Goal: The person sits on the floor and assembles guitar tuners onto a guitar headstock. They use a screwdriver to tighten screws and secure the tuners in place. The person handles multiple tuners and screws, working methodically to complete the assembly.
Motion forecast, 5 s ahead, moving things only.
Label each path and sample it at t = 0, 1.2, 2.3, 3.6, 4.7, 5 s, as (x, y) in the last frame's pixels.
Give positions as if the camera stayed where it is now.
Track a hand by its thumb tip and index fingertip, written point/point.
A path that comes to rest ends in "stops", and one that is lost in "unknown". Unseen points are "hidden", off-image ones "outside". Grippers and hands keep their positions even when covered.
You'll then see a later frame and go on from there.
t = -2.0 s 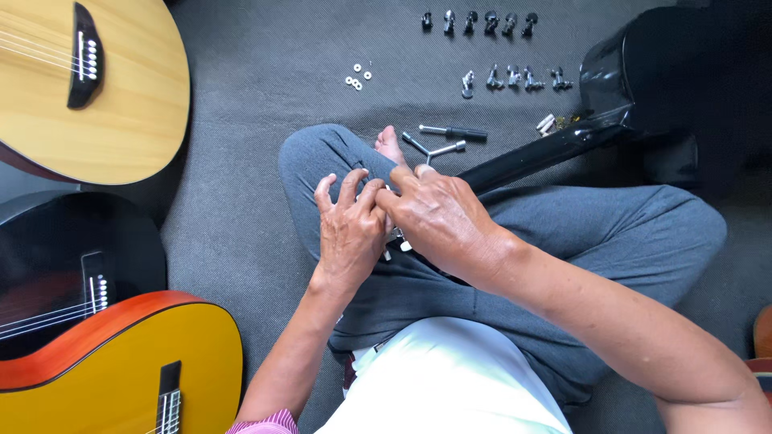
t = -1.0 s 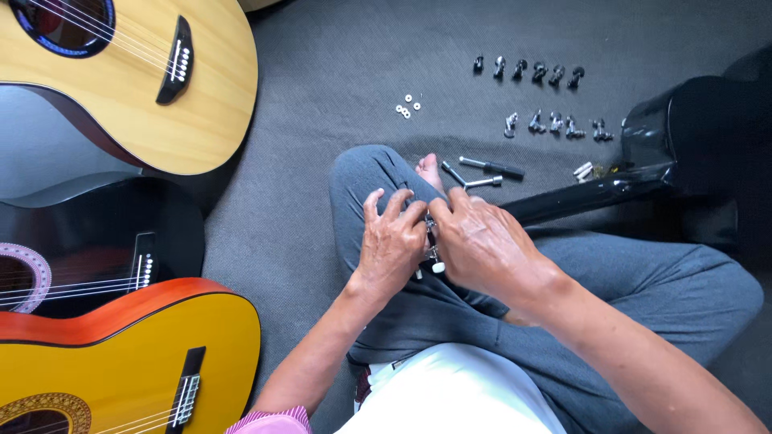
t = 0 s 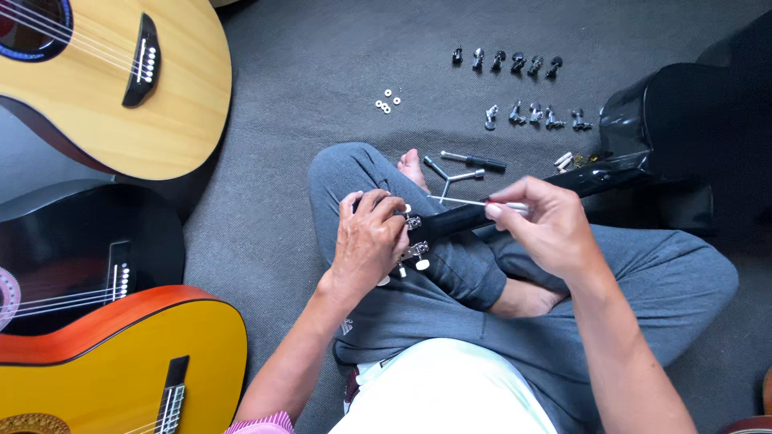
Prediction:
red-handled screwdriver: (489, 205) (541, 258) (495, 239) (441, 218) (434, 222) (432, 223)
metal tuner strip with three white knobs: (404, 223) (388, 232) (388, 232) (393, 236) stops
left hand: (404, 227)/(401, 229) (395, 87)/(394, 83) (415, 169)/(434, 171) (408, 207)/(425, 229) (407, 207)/(417, 227) (410, 210)/(417, 230)
right hand: (491, 207)/(488, 195) (544, 257)/(536, 246) (502, 242)/(490, 235) (453, 218)/(464, 228) (443, 215)/(455, 230) (444, 221)/(461, 229)

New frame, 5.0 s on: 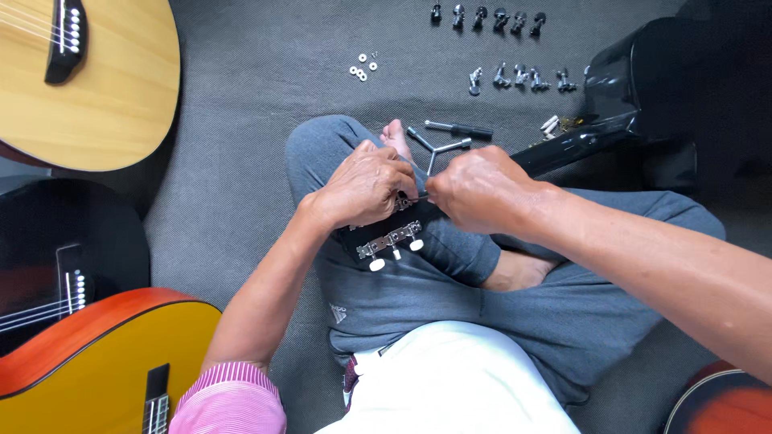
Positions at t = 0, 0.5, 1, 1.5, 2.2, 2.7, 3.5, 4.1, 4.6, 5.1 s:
red-handled screwdriver: (423, 199) hidden hidden hidden hidden hidden (437, 183) hidden hidden (440, 185)
left hand: (399, 186)/(408, 207) (415, 201)/(405, 204) (415, 194)/(406, 199) (412, 198)/(405, 199) (414, 196)/(407, 199) (417, 200)/(413, 200) (417, 205)/(406, 205) (414, 202)/(404, 202) (412, 201)/(402, 196) (417, 204)/(410, 201)
right hand: (437, 196)/(454, 203) (438, 190)/(452, 205) (429, 188)/(435, 202) (441, 186)/(458, 198) (445, 190)/(445, 198) (436, 173)/(458, 187) (444, 185)/(456, 189) (432, 179)/(462, 187) (429, 189)/(432, 188) (445, 179)/(450, 182)

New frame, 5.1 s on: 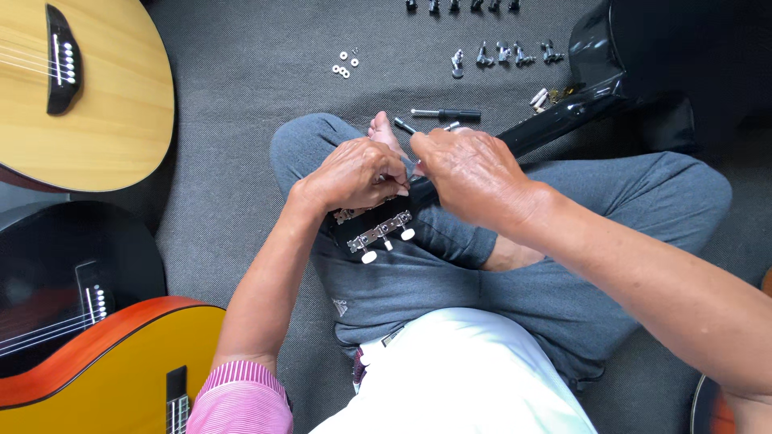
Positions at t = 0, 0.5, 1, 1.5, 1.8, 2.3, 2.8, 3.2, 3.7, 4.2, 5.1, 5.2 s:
red-handled screwdriver: (417, 169) (416, 171) (414, 173) hidden hidden hidden hidden hidden hidden (478, 160) (428, 195) (416, 191)
left hand: (402, 191)/(394, 189) (412, 187)/(394, 189) (408, 191)/(395, 193) (405, 192)/(400, 195) (394, 190)/(390, 188) (401, 195)/(391, 193) (402, 196)/(393, 193) (399, 196)/(396, 189) (396, 197)/(394, 191) (398, 190)/(401, 181) (390, 153)/(392, 157) (388, 149)/(390, 153)
right hand: (421, 162)/(427, 165) (393, 161)/(425, 158) (413, 180)/(418, 161) (423, 175)/(410, 169) (422, 169)/(428, 173) (412, 183)/(419, 173) (419, 184)/(413, 177) (425, 173)/(426, 172) (440, 170)/(440, 171) (492, 157)/(485, 152) (399, 205)/(410, 197) (390, 204)/(392, 185)

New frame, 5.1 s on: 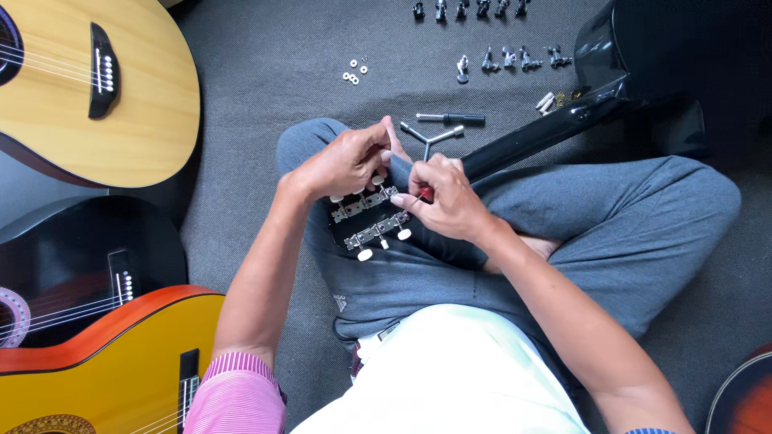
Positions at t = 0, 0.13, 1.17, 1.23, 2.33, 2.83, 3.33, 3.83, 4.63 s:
red-handled screwdriver: (425, 194) (414, 190) (413, 196) (413, 195) (414, 189) (420, 188) (450, 174) (531, 87) (511, 61)
metal tuner strip with three white knobs: (364, 204) (364, 203) (361, 204) (361, 203) (361, 198) (362, 197) (384, 170) (461, 49) (448, 40)
left hand: (389, 154)/(391, 157) (387, 149)/(388, 153) (365, 54)/(371, 55) (364, 52)/(369, 54) (357, 52)/(370, 51) (361, 5)/(358, 15) outside/(402, 27) (457, 29)/(488, 34) (447, 21)/(464, 22)
right hand: (396, 203)/(408, 196) (388, 202)/(391, 184) (383, 201)/(379, 187) (383, 200)/(378, 187) (383, 195)/(380, 183) (386, 193)/(383, 178) (409, 172)/(408, 158) (487, 55)/(500, 23) (469, 43)/(480, 14)

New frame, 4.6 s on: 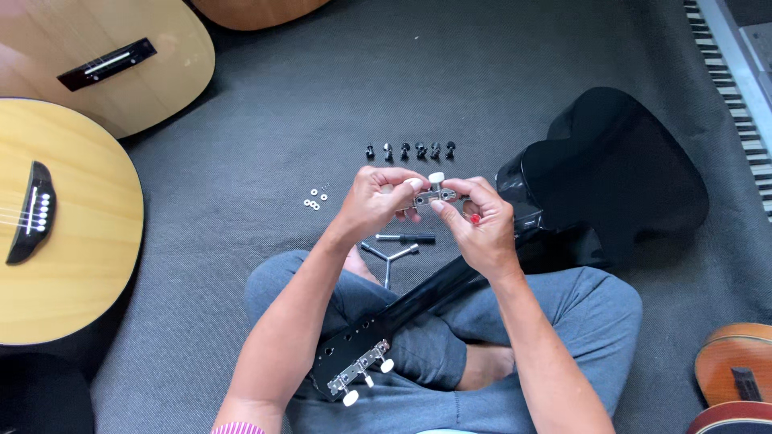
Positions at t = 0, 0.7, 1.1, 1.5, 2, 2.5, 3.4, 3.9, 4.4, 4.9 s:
red-handled screwdriver: (472, 218) (464, 208) (467, 204) (463, 187) (453, 177) (447, 175) (367, 227) (362, 235) stops
black-handled screwdriver: (405, 239) (405, 239) (405, 239) (405, 239) (405, 239) (405, 239) (405, 239) (405, 239) (398, 236) (414, 209)
metal tuner strip with three white knobs: (419, 199) (414, 201) (414, 202) (386, 175) (390, 182) (397, 192) (353, 162) (359, 165) stops
left hand: (417, 186)/(429, 186) (423, 184)/(427, 171) (424, 187)/(430, 175) (393, 160)/(402, 161) (395, 165)/(406, 168) (409, 192)/(419, 167) (353, 147)/(354, 132) (366, 160)/(371, 132) stops
right hand: (436, 202)/(442, 183) (428, 202)/(431, 183) (429, 197)/(431, 179) (429, 192)/(429, 178) (417, 176)/(414, 168) (419, 173)/(411, 179) (381, 227)/(374, 230) (399, 230)/(395, 225) (405, 239)/(388, 232) (418, 219)/(404, 213)

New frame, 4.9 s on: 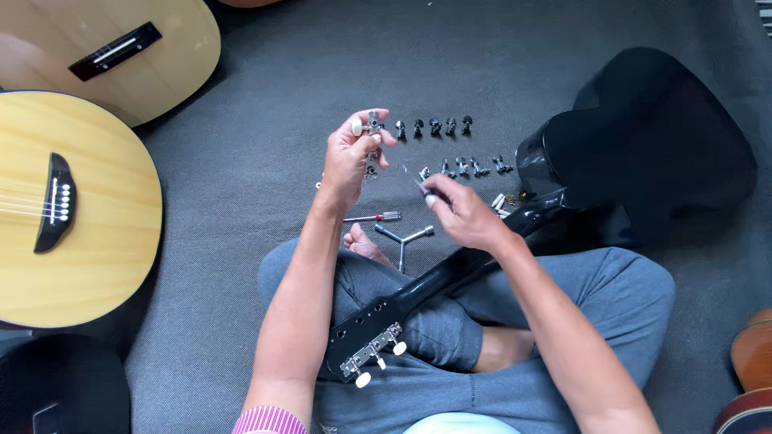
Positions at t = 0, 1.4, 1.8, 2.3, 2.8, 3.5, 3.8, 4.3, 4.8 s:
black-handled screwdriver: hidden (460, 178) (463, 170) (451, 171) (438, 162) (423, 159) (407, 163) (389, 169) (383, 168)
metal tuner strip with three white knobs: (372, 143) (385, 157) (384, 158) (388, 159) (383, 163) (377, 165) stops
left hand: (379, 139)/(386, 111) (383, 160)/(406, 142) (384, 162)/(405, 144) (386, 165)/(409, 145) (386, 151)/(406, 136) (382, 134)/(395, 134) (378, 132)/(388, 127) stops
right hand: (433, 199)/(418, 194) (412, 177)/(400, 167) (418, 180)/(417, 153) (420, 170)/(413, 162) (422, 163)/(416, 157) (409, 156)/(405, 158) (398, 155)/(417, 155) (392, 158)/(409, 143) (405, 148)/(398, 158)

